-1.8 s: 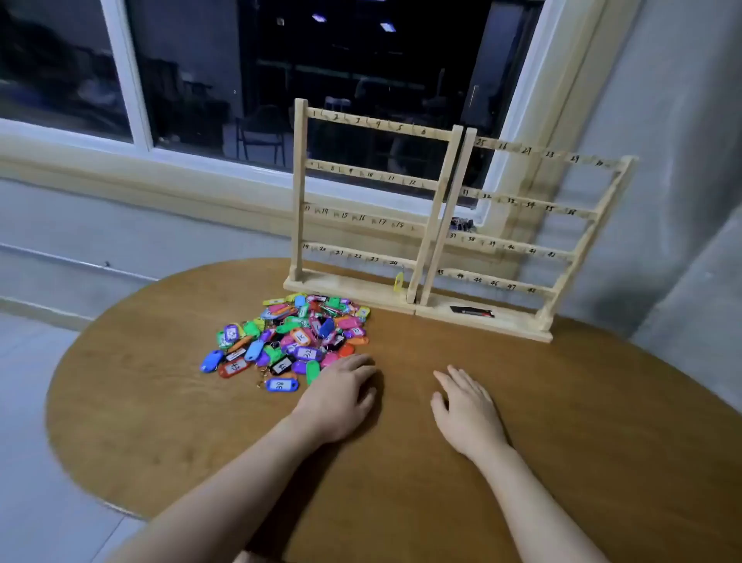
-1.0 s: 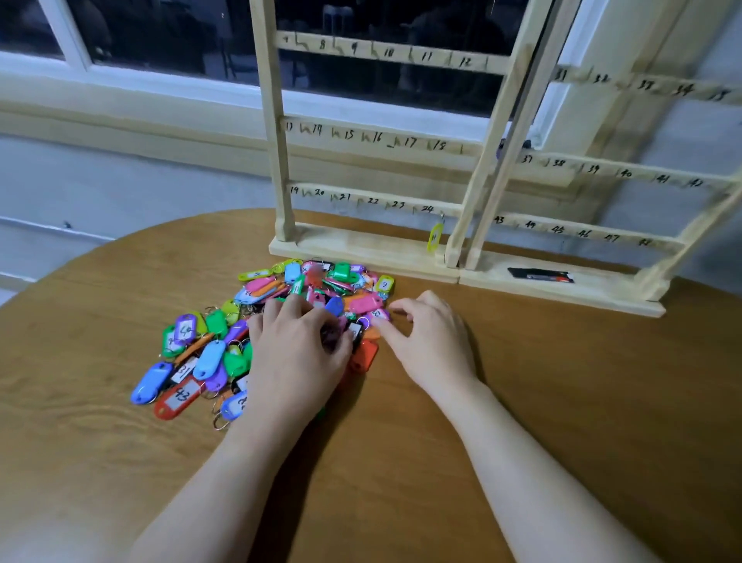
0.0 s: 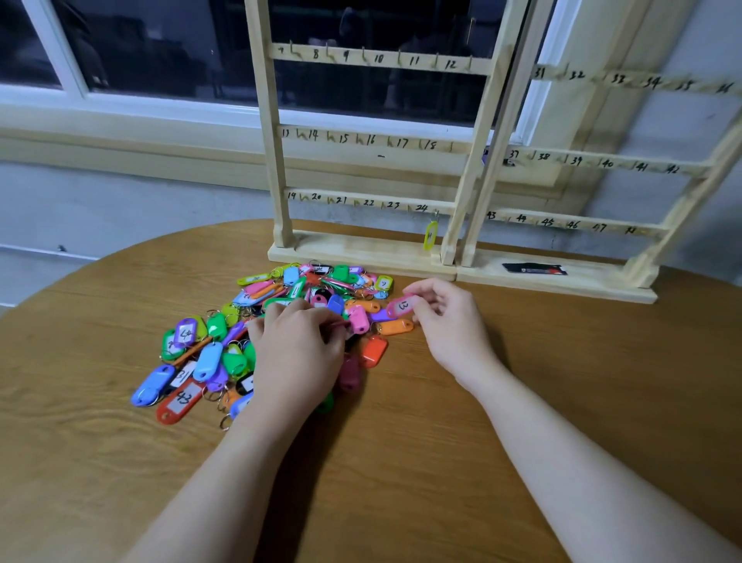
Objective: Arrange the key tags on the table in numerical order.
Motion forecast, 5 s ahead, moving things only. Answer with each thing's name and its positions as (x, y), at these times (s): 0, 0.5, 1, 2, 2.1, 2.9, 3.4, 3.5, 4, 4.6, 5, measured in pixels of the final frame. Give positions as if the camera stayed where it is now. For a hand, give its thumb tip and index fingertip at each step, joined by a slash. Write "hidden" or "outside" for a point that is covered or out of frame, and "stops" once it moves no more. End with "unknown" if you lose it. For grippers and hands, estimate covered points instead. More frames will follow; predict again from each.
pink key tag 13: (400, 308) (432, 337) (554, 389) (543, 392) stops
pink key tag 25: (336, 330) (365, 327) (426, 367) (545, 393) (572, 402) (657, 484) (669, 485) stops
orange key tag 25: (395, 327) (395, 327) (395, 327) (395, 327) (395, 327) (395, 327) (395, 327) (395, 327) (397, 327) (410, 321) (429, 302)
left hand: (342, 317)/(342, 314) (364, 314)/(376, 306) (419, 367)/(441, 357) (550, 380)/(545, 394) (578, 382)/(577, 385) (691, 467)/(686, 458) (335, 350)/(340, 347) (330, 358)/(328, 352) (379, 322)/(365, 311) (343, 303)/(344, 305) (348, 298)/(360, 304)
right hand: (415, 297)/(404, 292) (440, 319)/(431, 319) (549, 365)/(541, 367) (619, 334)/(601, 341) (655, 335)/(634, 341) (672, 345)/(652, 351) (567, 353)/(555, 366) (518, 350)/(509, 368) (397, 333)/(394, 314) (425, 316)/(413, 309) (429, 311)/(435, 272)

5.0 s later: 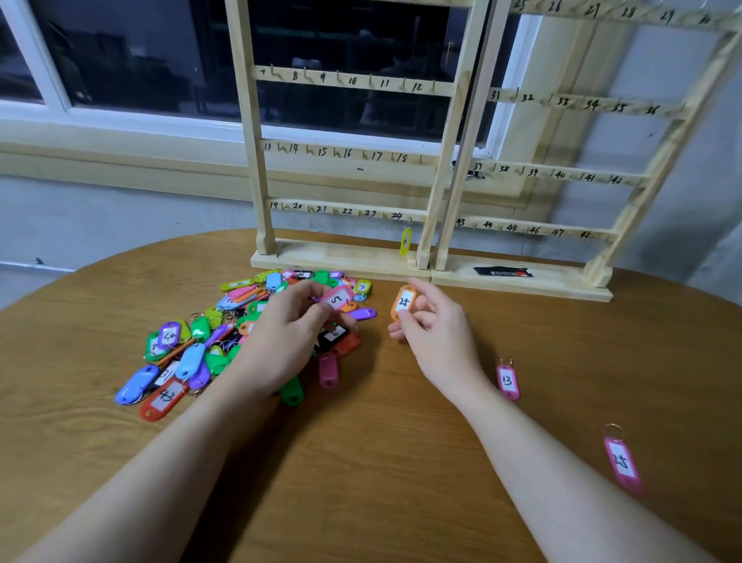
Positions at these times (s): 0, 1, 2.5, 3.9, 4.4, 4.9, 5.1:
orange key tag 25: (403, 302) (589, 390) (622, 463) stops
pink key tag 5: (336, 300) (404, 351) (571, 344) stops
red key tag 37: (347, 344) hidden hidden (347, 344) (353, 321) (351, 318) (354, 314)
left hand: (326, 297)/(338, 303) (403, 348)/(403, 339) (463, 289)/(458, 298) (330, 321)/(321, 320) (319, 314)/(319, 314) stops
right hand: (403, 310)/(408, 274) (596, 370)/(589, 376) (628, 380)/(623, 402) (356, 332)/(359, 339) (371, 313)/(374, 321) (373, 312)/(370, 320) (365, 324)/(364, 330)

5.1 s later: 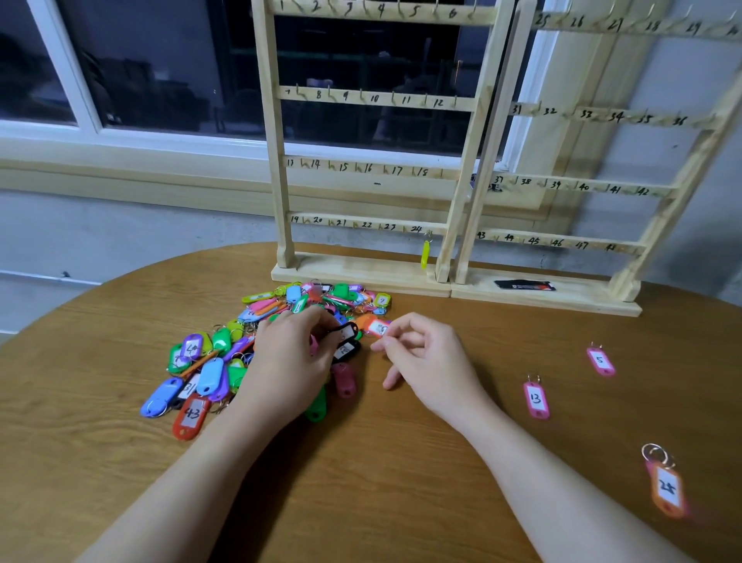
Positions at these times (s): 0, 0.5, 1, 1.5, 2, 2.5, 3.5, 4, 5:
red key tag 37: (378, 329) (382, 333) (397, 324) (572, 366) outside outside outside stops
black key tag 20: (343, 333) (346, 335) (359, 346) (471, 438) (509, 470) (495, 466) (444, 456) stops
black key tag 32: (347, 351) (347, 351) (347, 351) (347, 351) (347, 351) (347, 351) (347, 351) (347, 351) (346, 327)
left hand: (342, 330)/(341, 332) (341, 331)/(341, 332) (349, 337)/(360, 331) (467, 421)/(454, 444) (497, 436)/(476, 447) (487, 433)/(464, 437) (296, 375)/(292, 372) (294, 330)/(290, 324) (290, 349)/(289, 354)
right hand: (387, 338)/(387, 344) (380, 339)/(394, 349) (411, 331)/(419, 316) (609, 359)/(595, 375) outside outside (660, 453)/(651, 461) (376, 350)/(358, 334) (359, 325)/(343, 313)

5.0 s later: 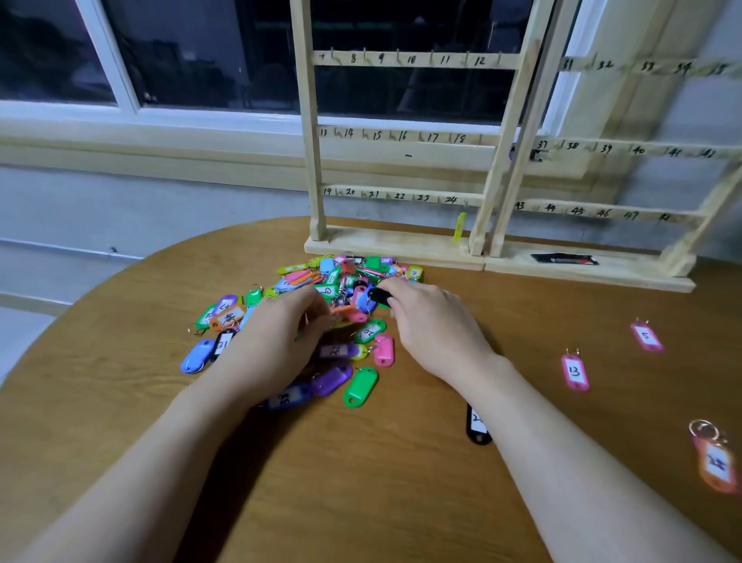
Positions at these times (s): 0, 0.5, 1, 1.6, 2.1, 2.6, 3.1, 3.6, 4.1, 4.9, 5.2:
black key tag 32: (380, 296) (385, 303) (389, 310) (385, 307) (380, 305) (382, 305) (492, 325) outside outside (646, 501) outside
yellow key tag 14: hidden hidden hidden (321, 300) (313, 291) (323, 300) (397, 319) (629, 372) (635, 382) stops
left hand: (327, 316)/(326, 321) (325, 306)/(322, 314) (313, 309)/(312, 309) (319, 300)/(307, 304) (301, 290)/(322, 281) (323, 300)/(312, 292) (381, 312)/(377, 325) (612, 348)/(617, 353) (635, 353)/(640, 365) (496, 327)/(491, 331) (374, 348)/(378, 349)
right hand: (394, 295)/(378, 282) (390, 290)/(385, 291) (393, 297)/(385, 288) (396, 303)/(389, 314) (393, 306)/(385, 321) (396, 307)/(392, 327) (501, 332)/(496, 349) outside outside (637, 513)/(659, 538) outside

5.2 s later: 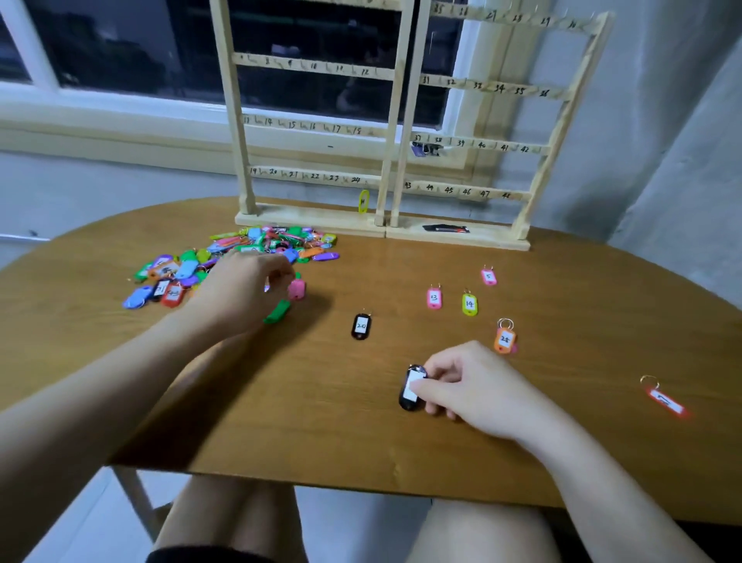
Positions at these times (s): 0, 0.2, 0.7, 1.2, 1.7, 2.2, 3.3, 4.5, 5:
pink key tag 37: (297, 289) (297, 289) (297, 289) (297, 289) (299, 294) (298, 272) (376, 305) (412, 313) (518, 381)
purple key tag 26: hidden hidden hidden (260, 284) (263, 280) (258, 273) (282, 284) (293, 295) (416, 320)
left hand: (284, 281)/(288, 282) (253, 285)/(253, 288) (243, 285)/(231, 273) (254, 285)/(244, 273) (261, 280)/(258, 277) (247, 264)/(250, 270) (274, 285)/(280, 287) (290, 293)/(291, 290) (419, 304)/(412, 321)
right hand: (413, 384)/(422, 402) (403, 388)/(425, 407) (382, 343)/(396, 359) (298, 280)/(297, 286) (299, 278)/(293, 281) (309, 254)/(306, 257) (389, 288)/(381, 291) (404, 293)/(391, 293) (502, 346)/(499, 345)

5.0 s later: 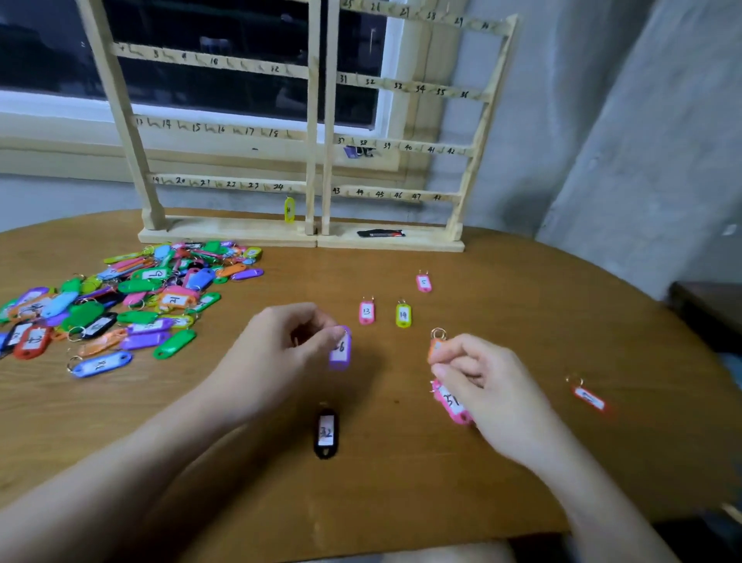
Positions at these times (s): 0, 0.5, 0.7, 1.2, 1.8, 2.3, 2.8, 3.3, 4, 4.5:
pink key tag 37: (451, 402) (658, 480) (672, 470) (614, 417) (613, 435) hidden hidden hidden hidden hidden
purple key tag 26: (340, 347) (506, 340) (501, 349) (495, 351) stops
orange key tag 21: (176, 300) (176, 300) (176, 300) (176, 300) (176, 300) (176, 300) (176, 300) (174, 301) (261, 301) (302, 285)
green key tag: hidden hidden hidden hidden hidden hidden hidden (151, 320) (137, 314) (210, 261)
left hand: (342, 329)/(336, 348) (505, 318)/(494, 334) (506, 324)/(490, 338) (494, 308)/(473, 318) (325, 304)/(320, 315) (128, 313)/(132, 314) (139, 288)/(150, 281) (142, 307)/(151, 305) (123, 302)/(124, 320) (209, 261)/(215, 277)
right hand: (434, 365)/(430, 366) (648, 461)/(632, 457) (659, 451)/(648, 446) (610, 399)/(601, 394) (598, 408)/(589, 399) (424, 333)/(417, 344) (206, 294)/(200, 298) (176, 304)/(190, 300) (271, 308)/(261, 314) (309, 295)/(303, 303)

